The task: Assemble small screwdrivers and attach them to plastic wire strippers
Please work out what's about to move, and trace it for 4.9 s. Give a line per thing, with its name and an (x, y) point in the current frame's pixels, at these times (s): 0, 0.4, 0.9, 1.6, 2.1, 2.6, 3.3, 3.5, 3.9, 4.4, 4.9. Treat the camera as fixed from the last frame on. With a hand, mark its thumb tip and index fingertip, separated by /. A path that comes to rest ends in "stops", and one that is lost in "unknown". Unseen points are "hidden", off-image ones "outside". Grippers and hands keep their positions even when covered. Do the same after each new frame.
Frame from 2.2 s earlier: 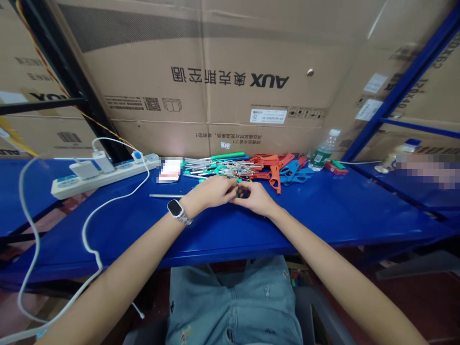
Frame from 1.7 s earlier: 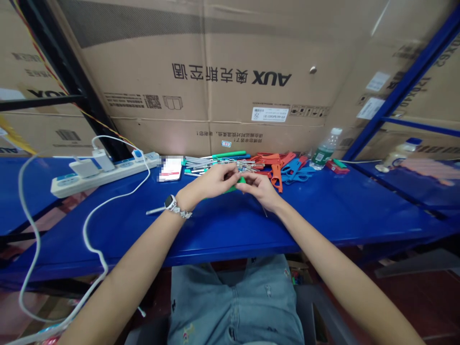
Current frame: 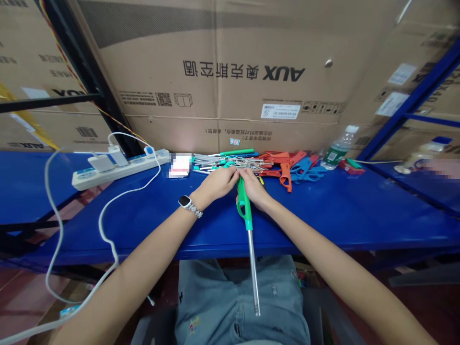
green long-nozzle lighter: (245, 206) (247, 207) (247, 206) (249, 185) (239, 168) (242, 196) (242, 199) (245, 195) (245, 202) (246, 213) (250, 205)
small green plastic collar: hidden hidden hidden hidden hidden (231, 173) (235, 172) (236, 172) (221, 156) (200, 136) hidden
left hand: (240, 173)/(235, 181) (240, 174)/(233, 182) (240, 176)/(240, 181) (226, 179)/(231, 171) (231, 154)/(227, 166) (227, 146)/(230, 161) (231, 150)/(232, 165) (240, 163)/(235, 171) (224, 145)/(224, 155) (199, 117)/(203, 134) (220, 171)/(223, 168)

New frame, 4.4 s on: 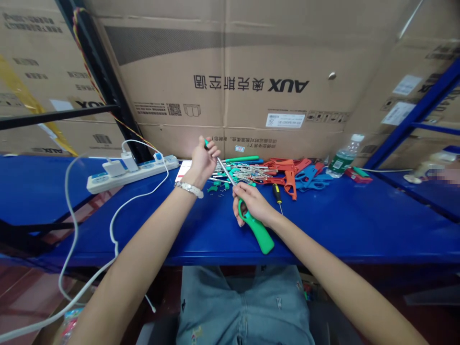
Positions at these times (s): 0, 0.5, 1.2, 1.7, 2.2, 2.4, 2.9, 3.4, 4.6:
green long-nozzle lighter: (251, 220) (255, 212) (255, 212) (248, 200) (247, 190) (247, 191) (255, 200) (246, 204) (238, 191)
left hand: (207, 127)/(211, 142) (226, 177)/(228, 175) (222, 178)/(220, 177) (210, 190)/(208, 189) (209, 174)/(213, 177) (211, 176)/(214, 176) (216, 183)/(219, 182) (231, 160)/(230, 169) (240, 177)/(242, 169)
right hand: (230, 184)/(236, 192) (239, 176)/(243, 185) (238, 179)/(242, 186) (224, 189)/(226, 188) (233, 180)/(231, 181) (233, 181)/(230, 178) (231, 186)/(236, 184) (228, 183)/(228, 187) (228, 184)/(229, 179)

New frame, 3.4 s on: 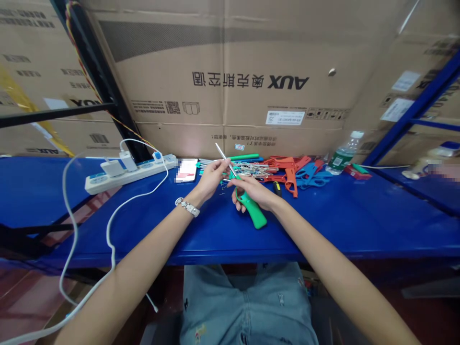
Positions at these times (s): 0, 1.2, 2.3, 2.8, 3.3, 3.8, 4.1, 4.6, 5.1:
green long-nozzle lighter: (247, 202) (239, 189) (239, 171) (237, 161) (236, 160) (220, 171) (237, 158) (242, 157) (251, 155)
green long-nozzle lighter: (243, 157) (243, 157) (243, 157) (237, 145) (237, 142) (241, 142) (240, 144) (250, 140) (258, 177)
left hand: (232, 158)/(230, 167) (240, 175)/(242, 167) (239, 162)/(238, 163) (230, 154)/(228, 153) (221, 147)/(222, 149) (218, 134)/(221, 140) (244, 164)/(243, 158) (248, 159)/(244, 153) (252, 144)/(243, 147)
right hand: (229, 181)/(228, 185) (229, 182)/(229, 177) (232, 166)/(230, 170) (237, 145)/(234, 150) (238, 144)/(235, 143) (243, 145)/(236, 146) (241, 145)/(234, 148) (251, 143)/(246, 145) (249, 162)/(240, 160)

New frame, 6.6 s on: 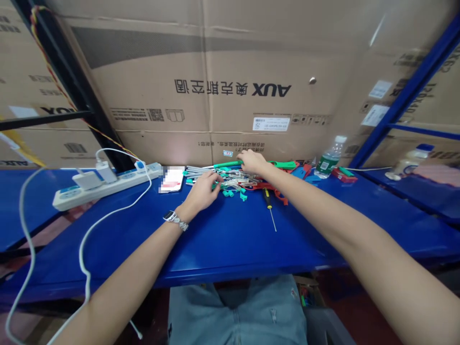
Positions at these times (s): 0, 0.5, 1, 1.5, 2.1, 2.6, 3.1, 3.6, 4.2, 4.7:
green long-nozzle lighter: (229, 164) (229, 157) (226, 195) (213, 182) (218, 188) (219, 188) (212, 207) (222, 213) (233, 212) (224, 212)
black and yellow screwdriver: (269, 203) (269, 203) (269, 203) (269, 203) (269, 203) (269, 203) (269, 203) (269, 203) (265, 199) (240, 172)
left hand: (218, 183)/(222, 183) (195, 170)/(199, 169) (189, 210)/(183, 200) (217, 208)/(212, 193) (212, 198)/(206, 204) (216, 198)/(208, 206) (215, 206)/(208, 207) (224, 218)/(224, 209) (248, 217)/(243, 209) (239, 217)/(231, 211)
right hand: (244, 165)/(238, 162) (244, 161)/(245, 160) (244, 205)/(246, 205) (227, 194)/(230, 194) (228, 197)/(232, 197) (229, 197)/(232, 197) (231, 209)/(232, 208) (239, 212)/(236, 202) (262, 197)/(264, 183) (234, 171)/(239, 165)

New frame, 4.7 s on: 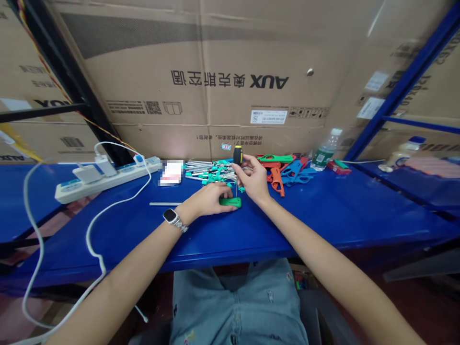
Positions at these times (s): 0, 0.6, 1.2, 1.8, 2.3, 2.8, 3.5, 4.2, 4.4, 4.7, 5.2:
green long-nozzle lighter: (223, 202) (222, 203) (221, 203) (221, 202) (222, 202) (221, 203) (211, 207) stops
black and yellow screwdriver: (237, 163) (241, 168) (239, 171) (237, 171) (240, 172) (239, 170) (238, 172) (238, 171) (234, 172) (237, 171) (238, 172)
left hand: (237, 207)/(230, 202) (234, 207)/(225, 202) (235, 207)/(225, 202) (235, 207)/(226, 201) (236, 208)/(225, 203) (236, 208)/(228, 202) (242, 156)/(248, 156) (240, 158)/(242, 153) (244, 162)/(239, 157) (236, 153)/(241, 156) (240, 156)/(245, 163)
right hand: (231, 163)/(237, 157) (234, 170)/(240, 161) (232, 174)/(238, 165) (229, 178)/(241, 179) (230, 179)/(234, 178) (228, 177)/(239, 178) (227, 178)/(231, 183) (229, 178)/(236, 180) (225, 182)/(233, 178) (227, 180)/(236, 182) (229, 177)/(235, 181)

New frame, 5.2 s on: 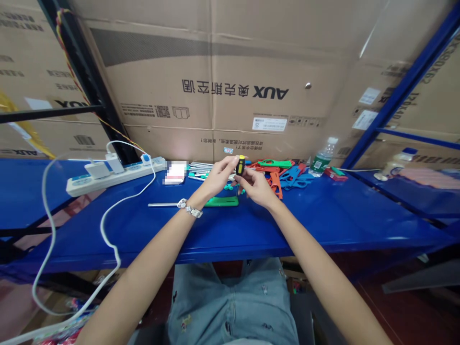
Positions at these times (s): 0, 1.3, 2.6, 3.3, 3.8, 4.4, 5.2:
left hand: (242, 158)/(246, 165) (246, 163)/(242, 162) (245, 164)/(236, 163) (243, 163)/(242, 164) (245, 163)/(241, 166) (246, 167)/(235, 164) (245, 165)/(239, 165)

